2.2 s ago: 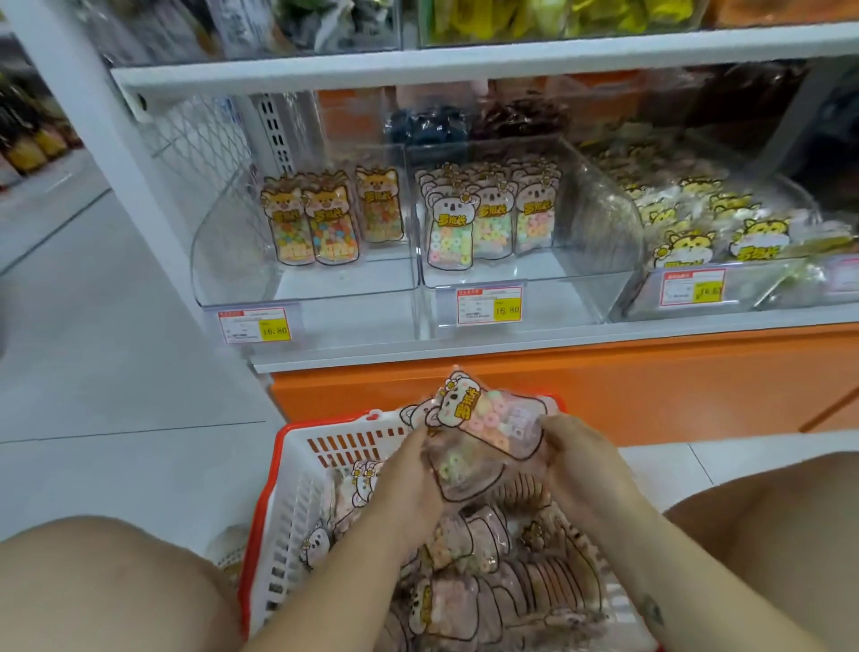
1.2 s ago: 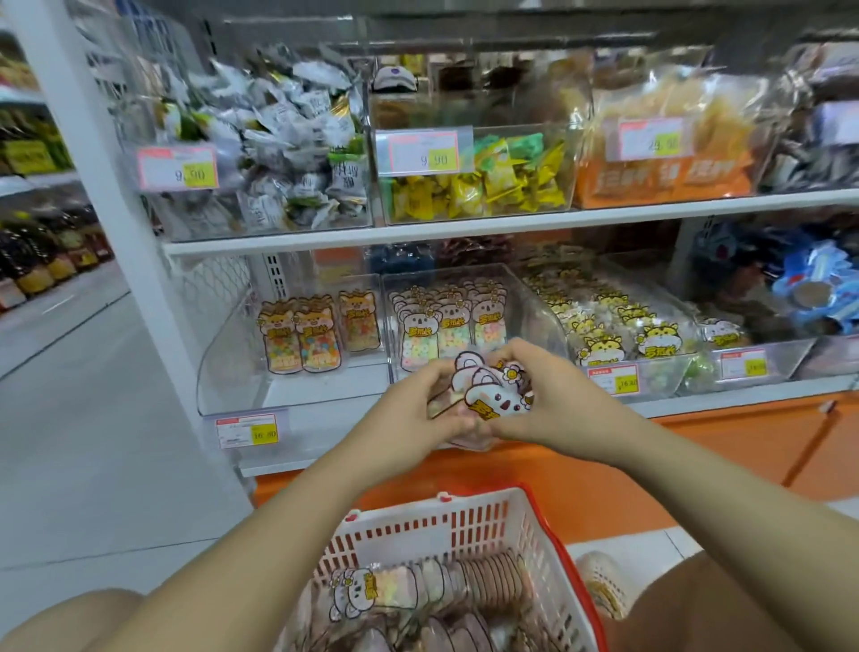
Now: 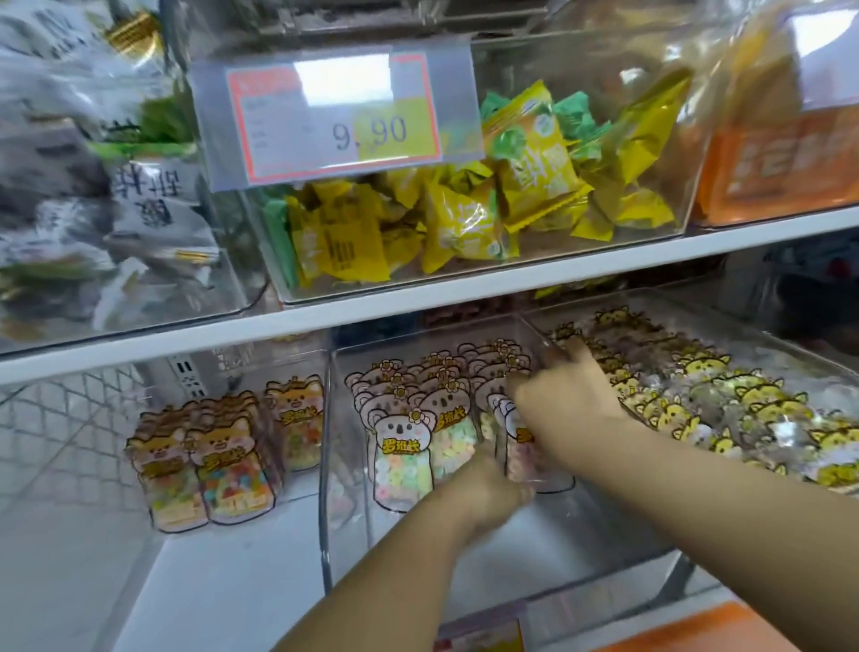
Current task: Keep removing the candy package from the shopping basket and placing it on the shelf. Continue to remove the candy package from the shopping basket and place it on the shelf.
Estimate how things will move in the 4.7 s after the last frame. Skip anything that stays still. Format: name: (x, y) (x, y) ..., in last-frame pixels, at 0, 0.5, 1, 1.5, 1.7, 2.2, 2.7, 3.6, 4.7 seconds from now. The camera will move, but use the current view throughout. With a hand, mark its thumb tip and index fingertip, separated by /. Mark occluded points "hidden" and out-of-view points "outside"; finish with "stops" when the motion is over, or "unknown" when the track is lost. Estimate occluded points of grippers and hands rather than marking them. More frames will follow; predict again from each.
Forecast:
koala candy packages (small bunch): (529, 444) (516, 442) (516, 429) (511, 427) (507, 428) (519, 431) (519, 437) (525, 484) (525, 484)
left hand: (540, 492)/(493, 439) (523, 483)/(499, 465) (529, 489)/(523, 448) (524, 489)/(528, 463) (522, 493)/(529, 465) (517, 491)/(522, 457) (512, 498)/(519, 462) outside outside
right hand: (535, 409)/(520, 388) (524, 408)/(501, 374) (558, 470)/(521, 433) (536, 465)/(514, 427) (534, 459)/(515, 424) (533, 498)/(523, 418) (543, 493)/(525, 412) outside outside

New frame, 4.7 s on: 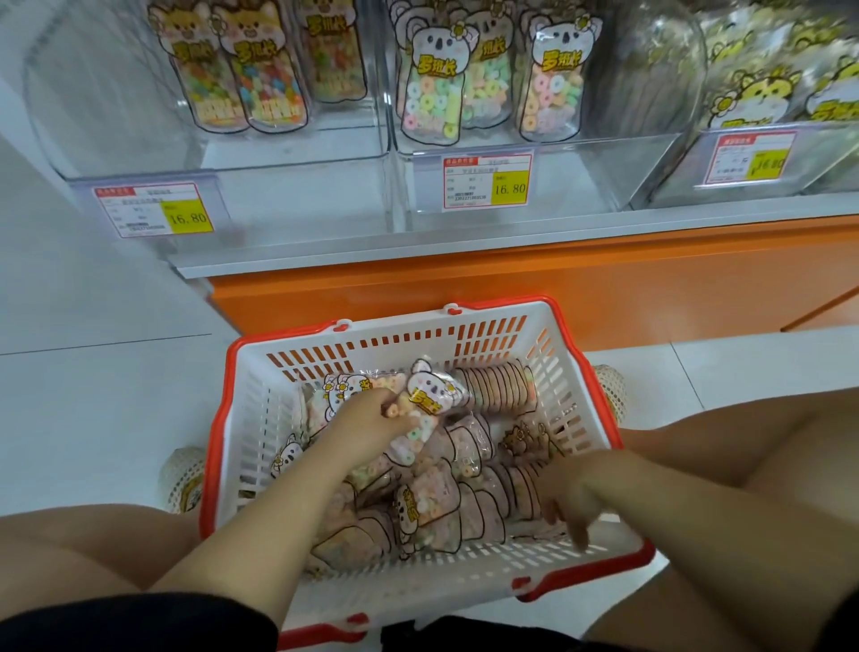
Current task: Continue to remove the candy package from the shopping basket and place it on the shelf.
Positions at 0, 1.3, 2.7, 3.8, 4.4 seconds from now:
koala candy package: (421, 407) (491, 319) (509, 92) (496, 97) (500, 92)
koala candy package: hidden (466, 251) (495, 45) (468, 58) (480, 49)
left hand: (420, 418)/(405, 423) (496, 343)/(478, 281) (420, 64)/(414, 43) (395, 39)/(411, 32) (499, 148)/(494, 121)
right hand: (575, 544)/(553, 523) (492, 318)/(492, 220) (526, 93)/(541, 63) (498, 101)/(495, 54) (500, 101)/(509, 8)

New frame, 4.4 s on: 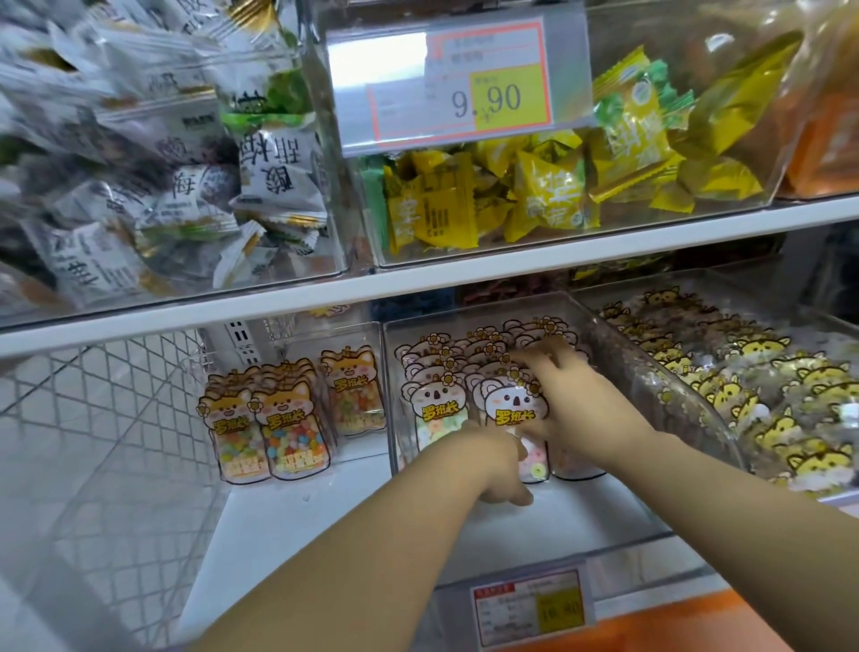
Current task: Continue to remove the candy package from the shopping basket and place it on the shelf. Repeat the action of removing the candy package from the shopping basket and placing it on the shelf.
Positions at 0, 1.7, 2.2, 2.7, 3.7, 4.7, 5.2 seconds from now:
koala candy packages (small bunch): (574, 460) (574, 460) (574, 460) (574, 460) hidden (573, 396) (561, 382)
koala candy package: (518, 428) (485, 437) (489, 432) (452, 426) (451, 425) stops
koala candy package: (491, 393) (527, 417) (521, 418) (517, 418) (518, 424) (507, 419) (507, 419)
left hand: (530, 493)/(517, 449) (467, 457)/(454, 435) (468, 473)/(436, 394) (477, 517)/(488, 462) (470, 503)/(470, 464) (482, 501)/(495, 446) (490, 502)/(509, 441)
right hand: (519, 435)/(511, 359) (551, 445)/(553, 432) (545, 460)/(537, 428) (554, 443)/(544, 417) (532, 398)/(534, 378) (562, 430)/(558, 415) (569, 411)/(558, 391)

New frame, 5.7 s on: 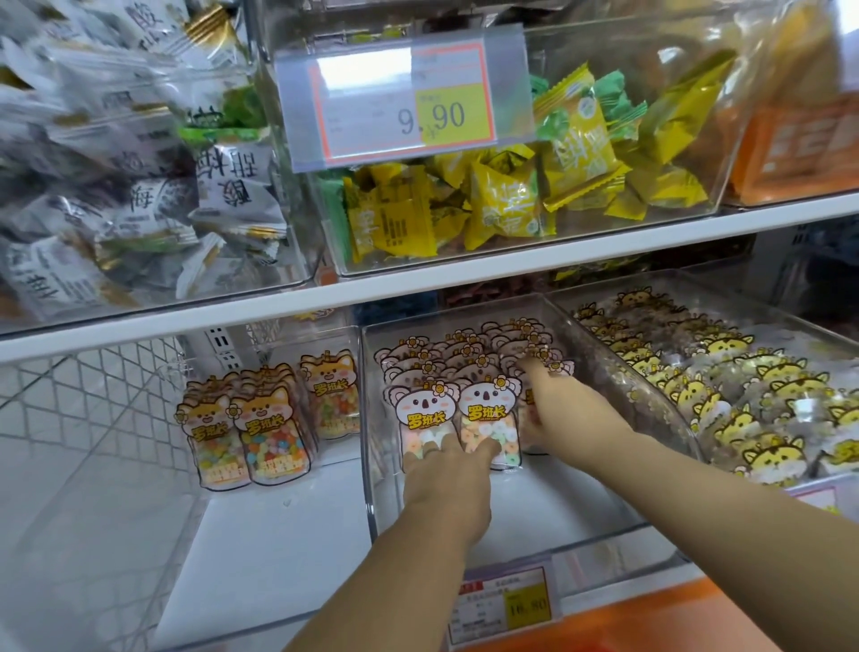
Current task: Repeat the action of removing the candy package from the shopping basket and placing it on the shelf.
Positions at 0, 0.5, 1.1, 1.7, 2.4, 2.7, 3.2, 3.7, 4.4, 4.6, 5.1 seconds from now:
koala candy packages (small bunch): (537, 403) (540, 433) (540, 433) (540, 433) (537, 402) (534, 412) (534, 417) (527, 413) (540, 403) stops
koala candy package: (489, 422) (488, 424) (470, 373) (480, 414) stops
left hand: (472, 501)/(489, 445) (480, 496)/(483, 451) (469, 485)/(471, 433) (467, 486)/(471, 429) (466, 495)/(461, 432) (470, 504)/(474, 421) (463, 509)/(463, 409) (466, 519)/(475, 430) (464, 505)/(487, 424) (464, 503)/(487, 423) (455, 501)/(482, 429)
right hand: (529, 412)/(519, 359) (501, 390)/(497, 383) (482, 335)/(484, 331) (500, 377)/(491, 361) (551, 436)/(548, 422) (532, 411)/(531, 340) (547, 416)/(535, 381) (529, 430)/(496, 368) (556, 446)/(528, 438) (560, 450)/(533, 434) (569, 450)/(536, 439)

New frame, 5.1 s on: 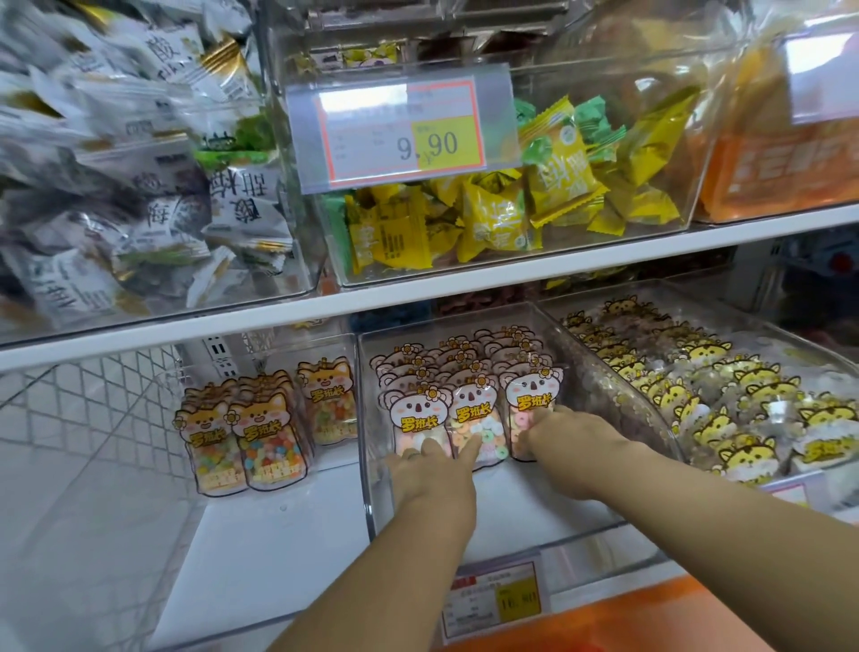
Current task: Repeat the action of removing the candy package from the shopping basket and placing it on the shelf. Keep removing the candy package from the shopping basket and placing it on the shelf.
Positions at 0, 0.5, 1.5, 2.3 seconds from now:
left hand: (449, 504)/(475, 434) (499, 588)/(521, 509) outside outside
right hand: (559, 453)/(527, 443) (545, 579)/(526, 566) outside outside

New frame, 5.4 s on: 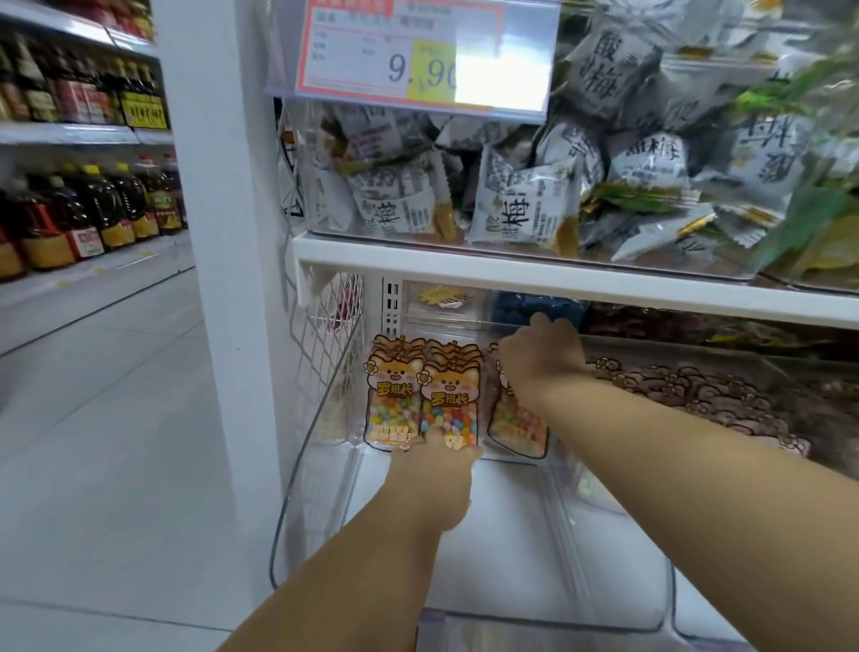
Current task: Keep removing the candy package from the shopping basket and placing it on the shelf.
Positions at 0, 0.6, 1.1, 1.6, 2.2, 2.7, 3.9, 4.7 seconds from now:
orange fox candy package: (518, 414) (512, 412) (508, 411) (508, 412) (528, 421) (510, 408) (529, 350) (510, 408)

